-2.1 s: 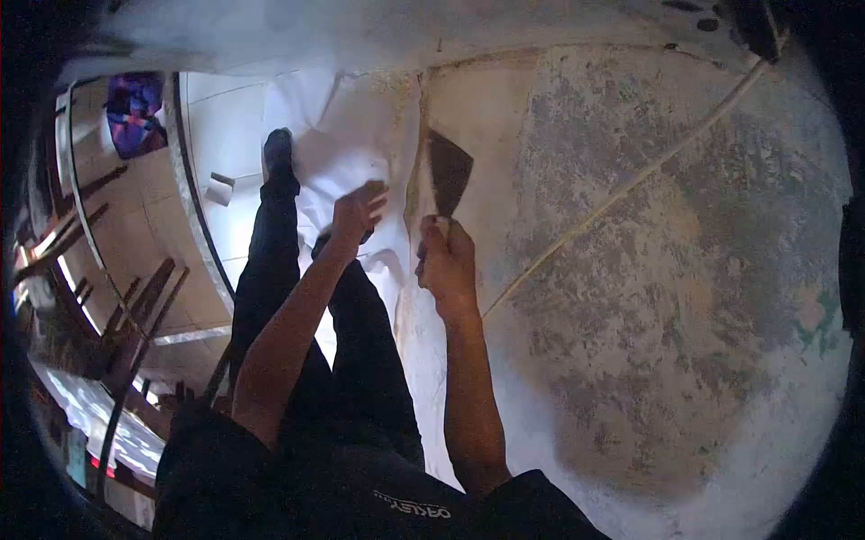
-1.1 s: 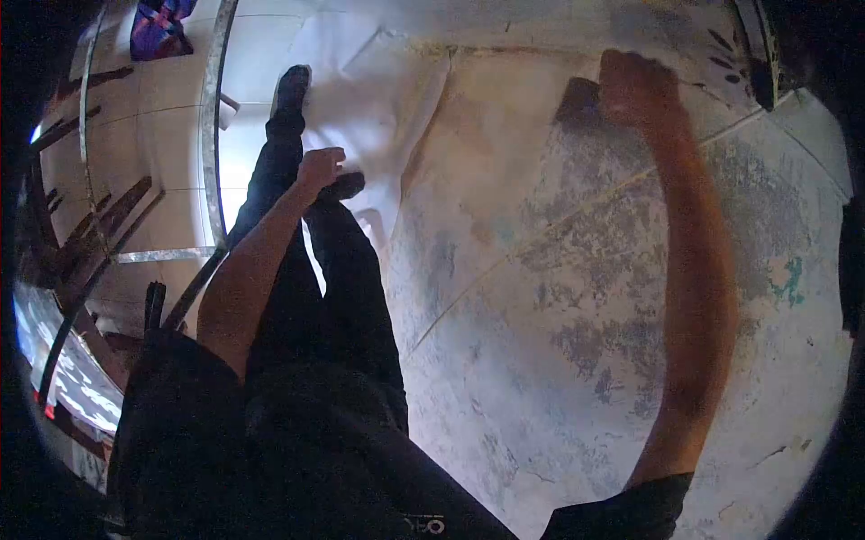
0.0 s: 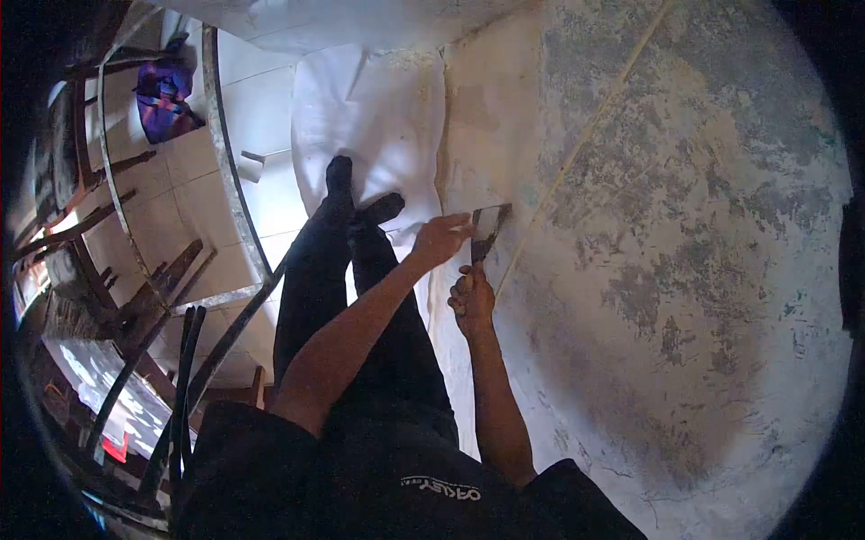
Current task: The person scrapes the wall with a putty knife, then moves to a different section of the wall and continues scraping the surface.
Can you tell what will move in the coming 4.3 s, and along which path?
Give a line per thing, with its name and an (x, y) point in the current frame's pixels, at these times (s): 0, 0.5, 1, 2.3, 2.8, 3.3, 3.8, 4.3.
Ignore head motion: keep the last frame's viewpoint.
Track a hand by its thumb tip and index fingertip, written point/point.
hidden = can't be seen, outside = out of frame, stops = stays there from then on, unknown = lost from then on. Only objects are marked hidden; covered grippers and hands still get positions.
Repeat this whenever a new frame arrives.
metal putty knife with wooden handle: (481, 244) (489, 236) (495, 238) (486, 257) (500, 261) (497, 244) (497, 245) (490, 213)
left hand: (469, 235)/(471, 225) (503, 248)/(493, 215) (507, 249)/(505, 208) (487, 267)/(504, 233) (511, 263)/(509, 229) (506, 248)/(507, 219) (508, 254)/(509, 225) (506, 217)/(500, 196)
right hand: (479, 264)/(464, 271) (480, 262)/(466, 270) (491, 261)/(476, 271) (477, 274)/(462, 287) (504, 278)/(492, 285) (496, 260)/(482, 266) (497, 262)/(484, 268) (492, 224)/(485, 232)

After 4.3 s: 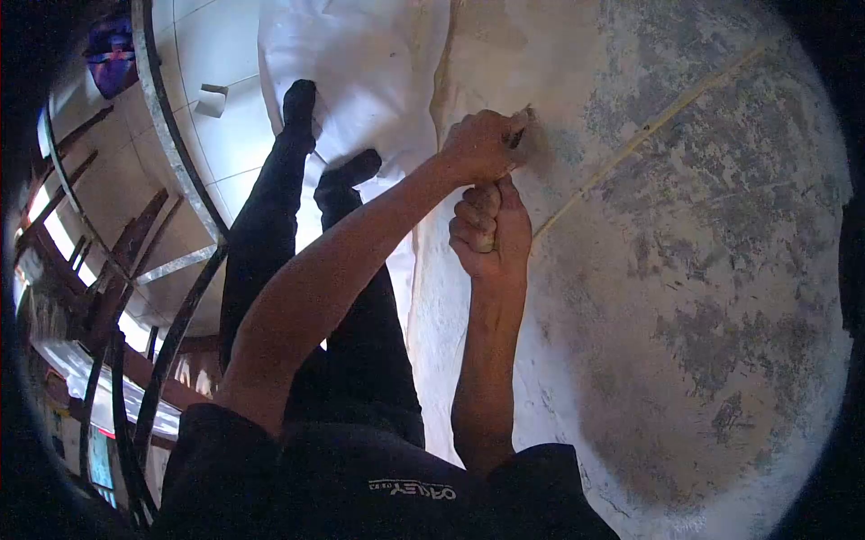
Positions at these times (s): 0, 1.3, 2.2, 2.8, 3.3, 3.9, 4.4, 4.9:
metal putty knife with wooden handle: (506, 162) (510, 203) (512, 213) (496, 188) (511, 213) (500, 168) (512, 198) (527, 199)
left hand: (527, 169)/(519, 138) (530, 206)/(525, 174) (532, 222)/(532, 181) (513, 185)/(516, 155) (524, 213)/(520, 181) (518, 169)/(520, 136) (530, 196)/(529, 161) (541, 211)/(553, 157)
right hand: (508, 179)/(497, 193) (508, 219)/(489, 226) (511, 238)/(495, 246) (497, 200)/(480, 209) (509, 233)/(494, 242) (499, 186)/(484, 192) (507, 213)/(496, 224) (509, 231)/(483, 234)

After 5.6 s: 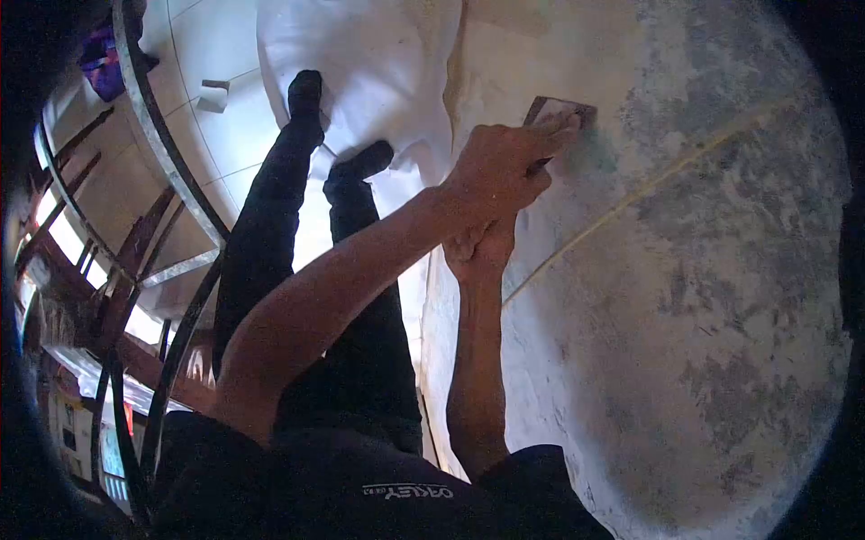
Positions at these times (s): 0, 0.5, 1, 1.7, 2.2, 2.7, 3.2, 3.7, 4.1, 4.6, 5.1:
metal putty knife with wooden handle: (535, 162) (520, 186) (538, 161) (531, 180) (551, 136) (547, 173) (535, 145) (526, 174) (518, 232) (542, 233) (520, 166)
left hand: (540, 175)/(570, 125) (529, 196)/(561, 152) (548, 184)/(584, 138) (545, 192)/(579, 142) (569, 157)/(577, 113) (559, 181)/(560, 149) (563, 163)/(559, 129) (539, 176)/(535, 141) (499, 118)/(504, 101) (325, 146)/(335, 126) (276, 204)/(274, 183)
right hand: (512, 194)/(483, 199) (505, 210)/(475, 194) (515, 197)/(482, 193) (517, 212)/(481, 189) (533, 182)/(500, 182) (542, 207)/(517, 217) (525, 174)/(502, 177) (522, 201)/(499, 200) (525, 270)/(496, 285) (535, 249)/(518, 262) (510, 173)/(501, 185)

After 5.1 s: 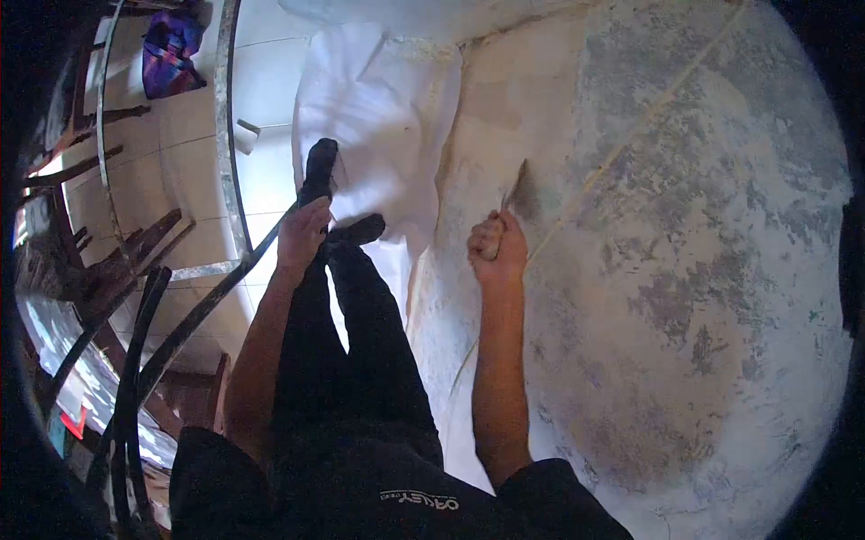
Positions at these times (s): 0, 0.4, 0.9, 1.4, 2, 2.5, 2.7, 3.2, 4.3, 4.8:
metal putty knife with wooden handle: (508, 202) (476, 118) (404, 236) (493, 254) outside outside outside hidden hidden hidden
left hand: (326, 220)/(325, 205) (293, 217)/(290, 207) (305, 213)/(307, 202) (356, 227)/(359, 194) unknown
right hand: (502, 208)/(496, 214) (474, 118)/(467, 119) (402, 241)/(394, 245) (480, 284)/(465, 273) outside outside outside unknown

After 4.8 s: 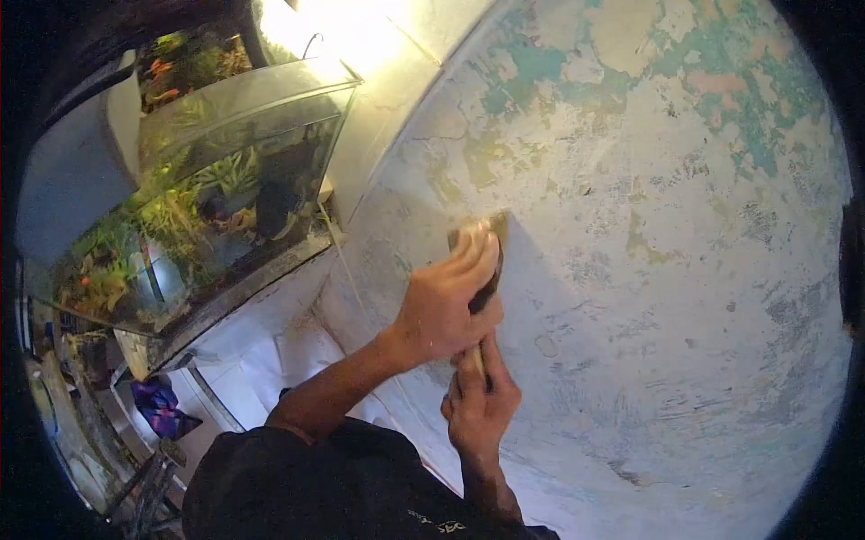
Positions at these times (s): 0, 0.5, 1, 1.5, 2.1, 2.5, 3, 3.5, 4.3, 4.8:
metal putty knife with wooden handle: (478, 294) (462, 278) (468, 278) (466, 287) (456, 272) (449, 275) (449, 254) (448, 225) (435, 257) (440, 233)
left hand: (492, 290)/(494, 231) (480, 276)/(486, 224) (489, 282)/(488, 227) (483, 287)/(489, 229) (471, 274)/(474, 217) (461, 269)/(473, 217) (461, 251)/(476, 197) (460, 225)/(471, 167) (451, 252)/(457, 198) (456, 229)/(464, 178)
right hand: (470, 356)/(482, 324) (432, 354)/(455, 317) (478, 328)/(458, 322) (478, 322)/(451, 333) (466, 311)/(440, 317) (459, 311)/(432, 321) (458, 295)/(434, 313) (456, 266)/(429, 274) (442, 293)/(415, 304) (450, 270)/(423, 283)

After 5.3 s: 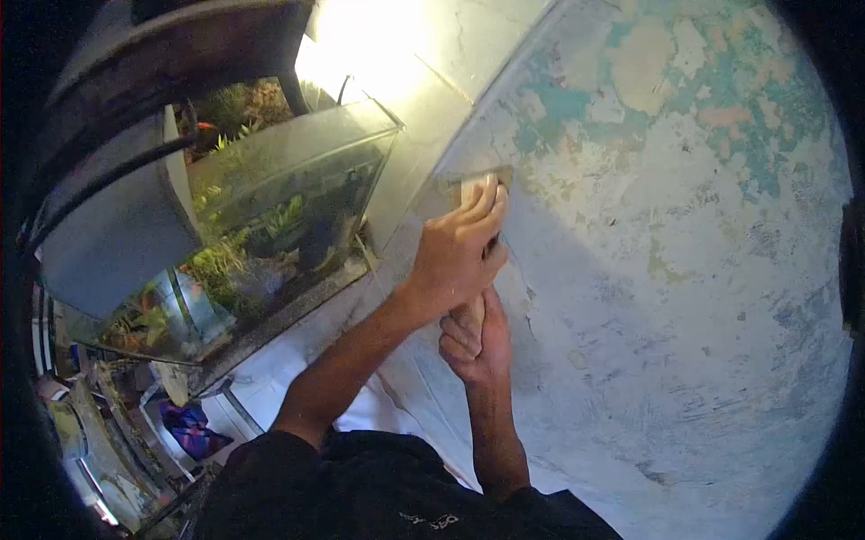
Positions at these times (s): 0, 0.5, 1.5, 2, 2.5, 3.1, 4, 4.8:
metal putty knife with wooden handle: (480, 250) (489, 258) (596, 345) (581, 294) (558, 312) (567, 286) (537, 288) (520, 288)
left hand: (493, 242)/(504, 191) (510, 265)/(524, 210) (607, 359)/(616, 300) (583, 305)/(592, 255) (556, 325)/(581, 274) (558, 300)/(576, 251) (533, 293)/(546, 245) (524, 292)/(542, 247)
right hand: (488, 281)/(469, 300) (487, 295)/(465, 320) (598, 387)/(580, 400) (585, 338)/(573, 353) (549, 355)/(530, 372) (557, 337)/(542, 357) (533, 327)/(514, 342) (511, 327)/(498, 344)

